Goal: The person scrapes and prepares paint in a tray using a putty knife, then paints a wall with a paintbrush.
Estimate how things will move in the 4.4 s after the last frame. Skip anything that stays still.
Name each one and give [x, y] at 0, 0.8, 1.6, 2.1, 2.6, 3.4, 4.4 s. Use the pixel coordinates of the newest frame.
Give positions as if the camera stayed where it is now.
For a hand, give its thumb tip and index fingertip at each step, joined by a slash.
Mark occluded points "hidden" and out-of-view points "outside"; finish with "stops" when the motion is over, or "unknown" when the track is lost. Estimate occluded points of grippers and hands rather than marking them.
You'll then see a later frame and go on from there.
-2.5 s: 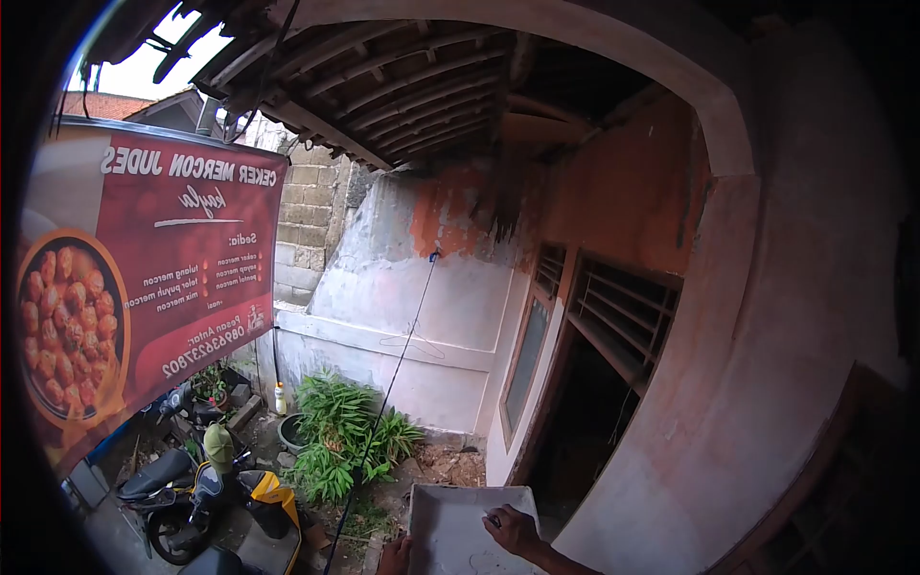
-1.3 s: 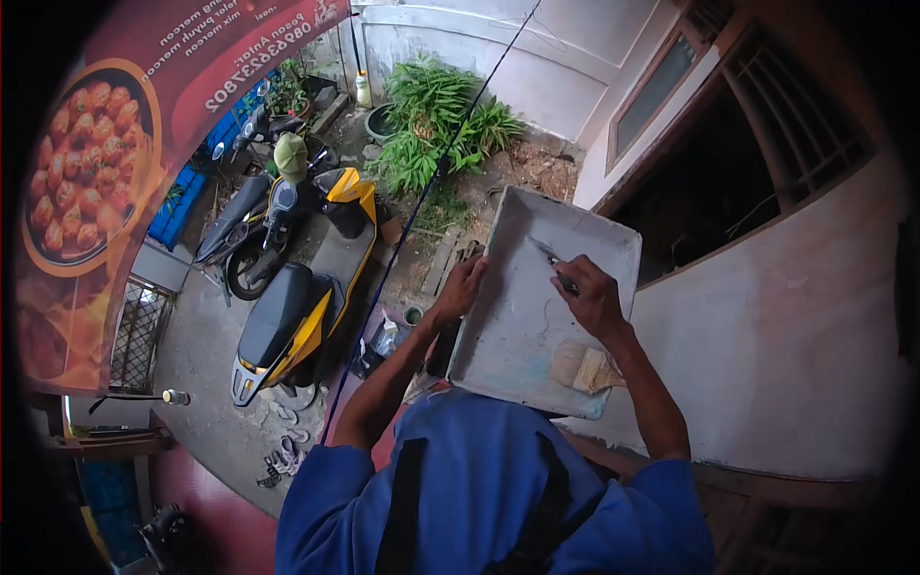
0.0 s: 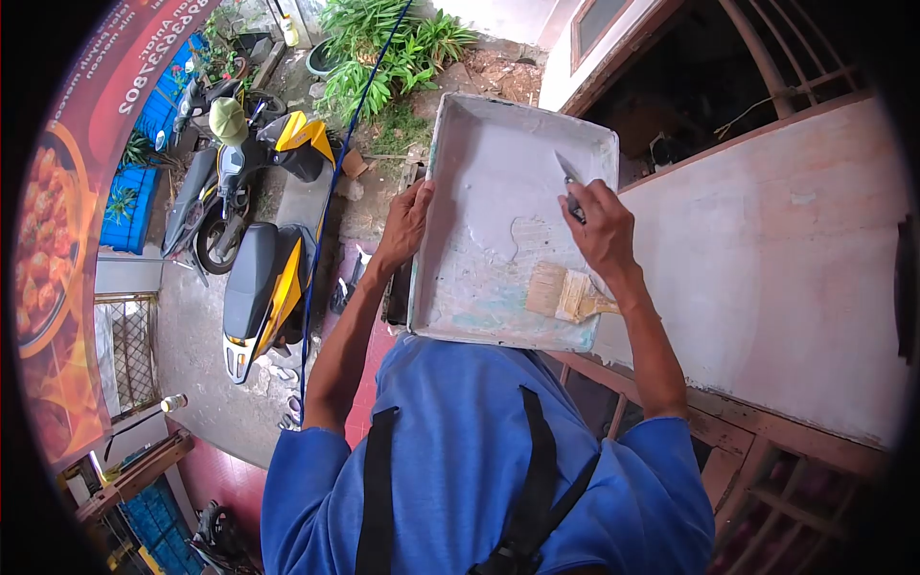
grey rectangular paint tray: [513, 223] [511, 223] [510, 221] [491, 243] [494, 242] [497, 237] [500, 226]
black-handled putty knife: [571, 184] [493, 188] [553, 193] [523, 198] [548, 208] [537, 227] hidden
right hand: [569, 203]/[578, 189] [503, 216]/[503, 198] [549, 222]/[551, 205] [525, 206]/[522, 191] [552, 225]/[552, 211] [542, 241]/[544, 227] [576, 136]/[590, 148]

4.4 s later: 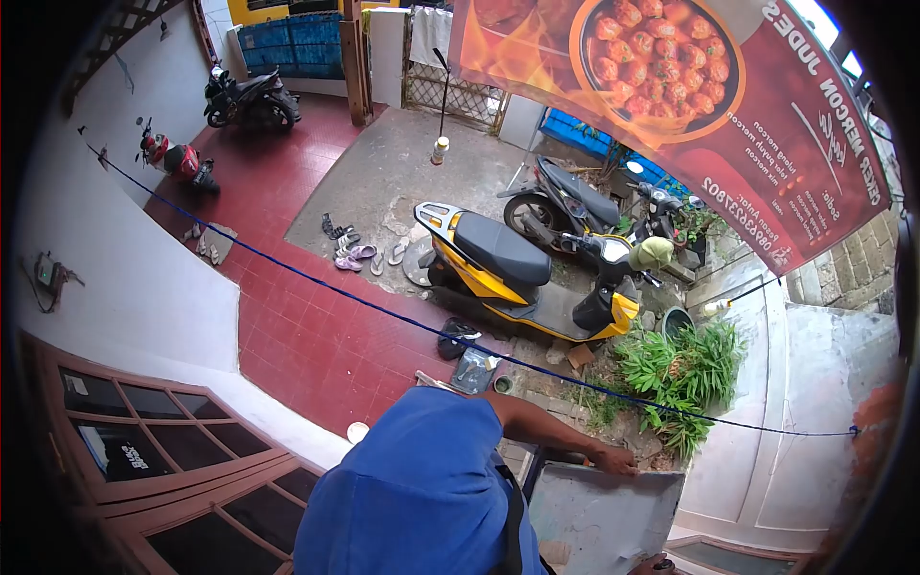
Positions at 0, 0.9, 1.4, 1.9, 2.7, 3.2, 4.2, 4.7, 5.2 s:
black-handled putty knife: hidden hidden [664, 550] [663, 555] [670, 555] [683, 511] [666, 551] [656, 562] [662, 543]
right hand: [666, 556]/[657, 565] [662, 558]/[652, 568] [665, 546]/[658, 557] [664, 552]/[655, 562] [674, 549]/[668, 555] [684, 509]/[681, 515] [680, 552]/[669, 559] [665, 558]/[660, 564] [667, 533]/[665, 539]

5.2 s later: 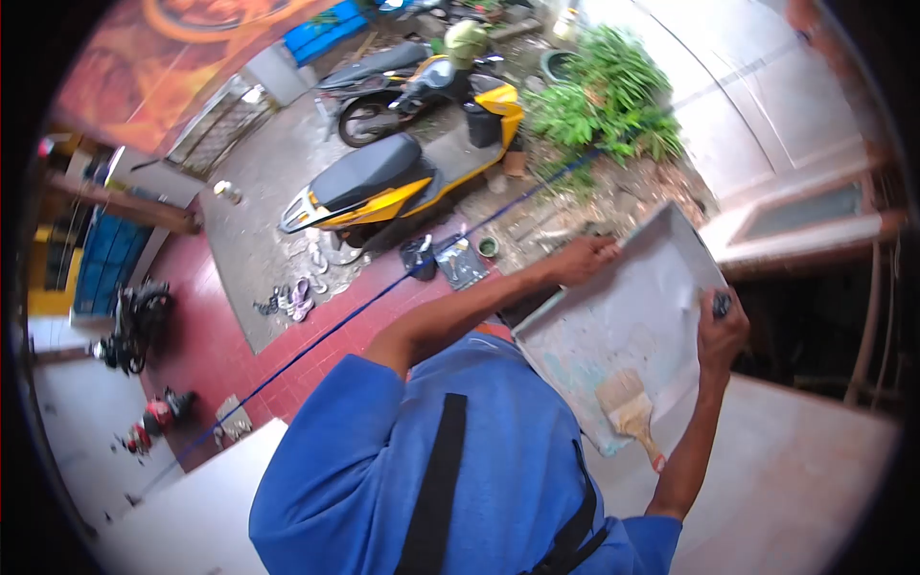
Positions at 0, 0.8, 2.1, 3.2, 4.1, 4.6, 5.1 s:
grey rectangular paint tray: [630, 323] [630, 332] [631, 323] [648, 328] [634, 323] stops
black-handled putty knife: [712, 303] [722, 338] [712, 276] [744, 340] [697, 288] [659, 278] [662, 297]
right hand: [709, 289]/[713, 295] [730, 325]/[729, 344] [726, 268]/[726, 277] [738, 331]/[740, 336] [690, 291]/[697, 283] [656, 278]/[661, 269] [658, 303]/[660, 290]

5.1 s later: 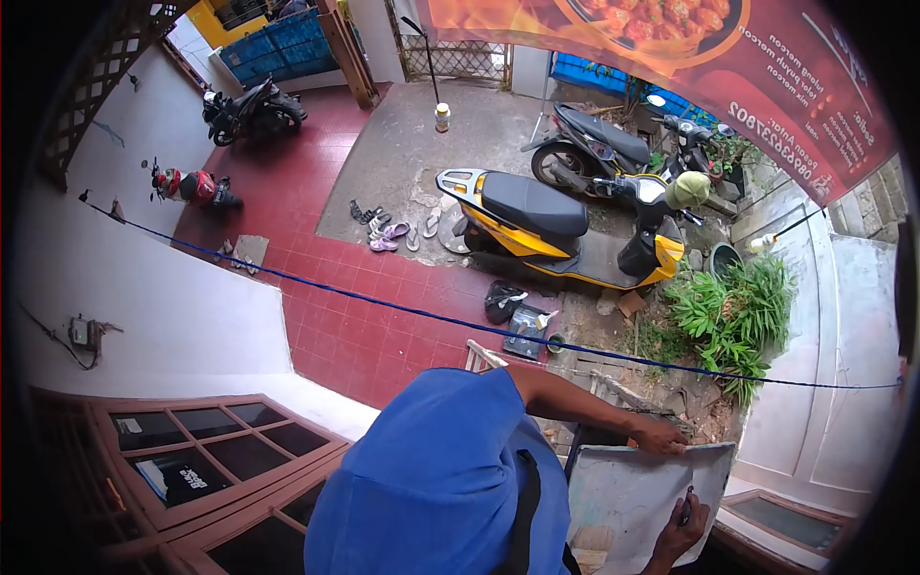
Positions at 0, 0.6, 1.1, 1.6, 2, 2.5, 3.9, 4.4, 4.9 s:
black-handled putty knife: [687, 502] [683, 527] [701, 512] [694, 551] [714, 537] [696, 532] [681, 491] [696, 519] [697, 522]
right hand: [682, 503]/[690, 496] [686, 529]/[689, 533] [707, 524]/[707, 525] [702, 549]/[700, 553] [718, 529]/[714, 534] [711, 535]/[705, 536] [709, 491]/[699, 492] [725, 522]/[717, 522] [721, 531]/[714, 532]

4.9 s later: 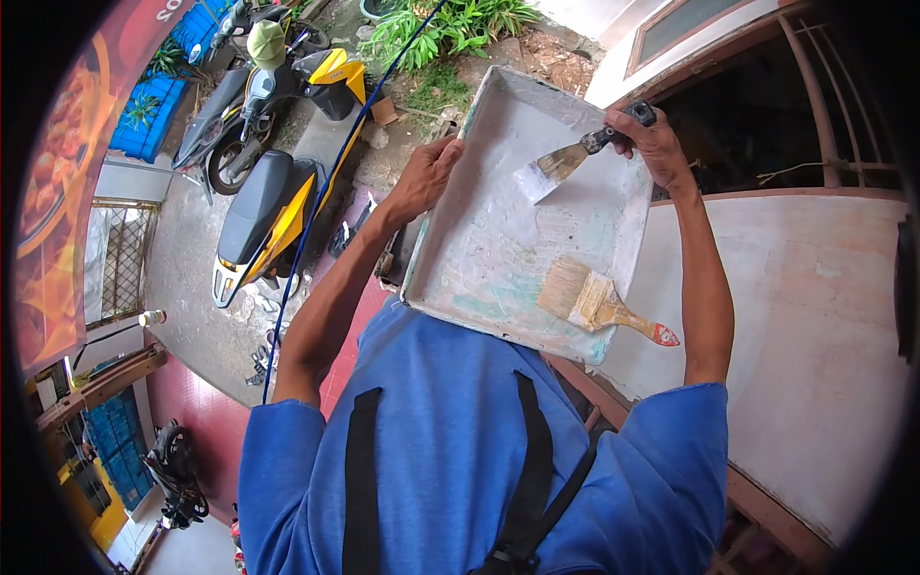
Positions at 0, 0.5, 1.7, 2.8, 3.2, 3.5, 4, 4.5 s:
black-handled putty knife: [585, 147] [582, 127] [561, 83] [663, 157] [681, 174] [695, 198] [723, 213] [686, 231]
left hand: [463, 141]/[463, 154] [464, 142]/[465, 147] [464, 142]/[468, 145] [466, 142]/[469, 144] stops
right hand: [621, 113]/[620, 123] [619, 105]/[619, 115] [585, 59]/[596, 79] [668, 141]/[674, 151] [717, 171]/[710, 177] [730, 202]/[721, 207] [759, 233]/[752, 230] [706, 271]/[708, 258]

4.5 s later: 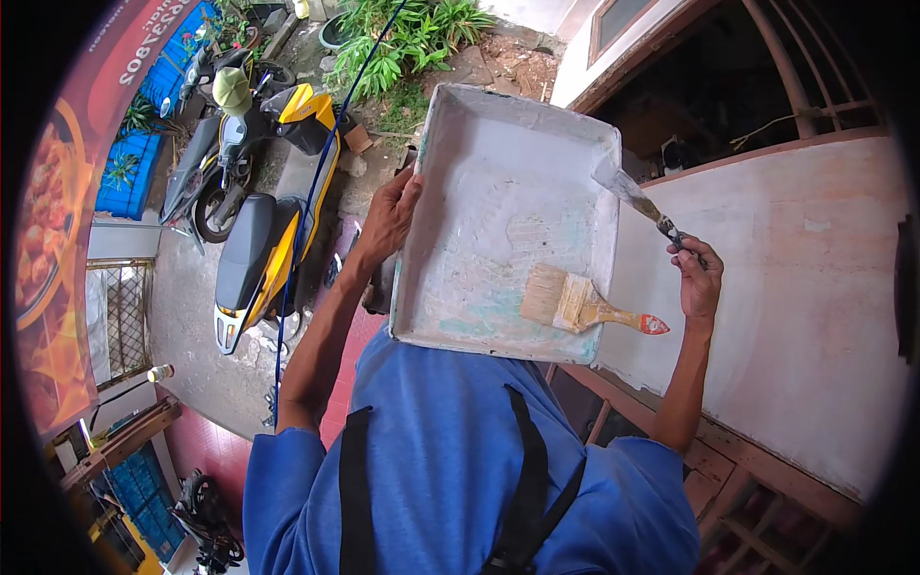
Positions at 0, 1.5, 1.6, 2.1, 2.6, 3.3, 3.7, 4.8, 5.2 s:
grey rectangular paint tray: [507, 226] [510, 225] [509, 225] [507, 224] [489, 234] [486, 238] [488, 231] [494, 218] [497, 222]
black-handled putty knife: [658, 218] [658, 230] [661, 229] [687, 215] [673, 225] [671, 218] [656, 235] [647, 231] [635, 221]
right hand: [685, 254]/[685, 241] [690, 251]/[685, 251] [693, 250]/[688, 252] [709, 255]/[705, 248] [690, 265]/[693, 253] [690, 258]/[693, 245] [675, 268]/[678, 257] [656, 269]/[655, 252] [640, 257]/[633, 236]

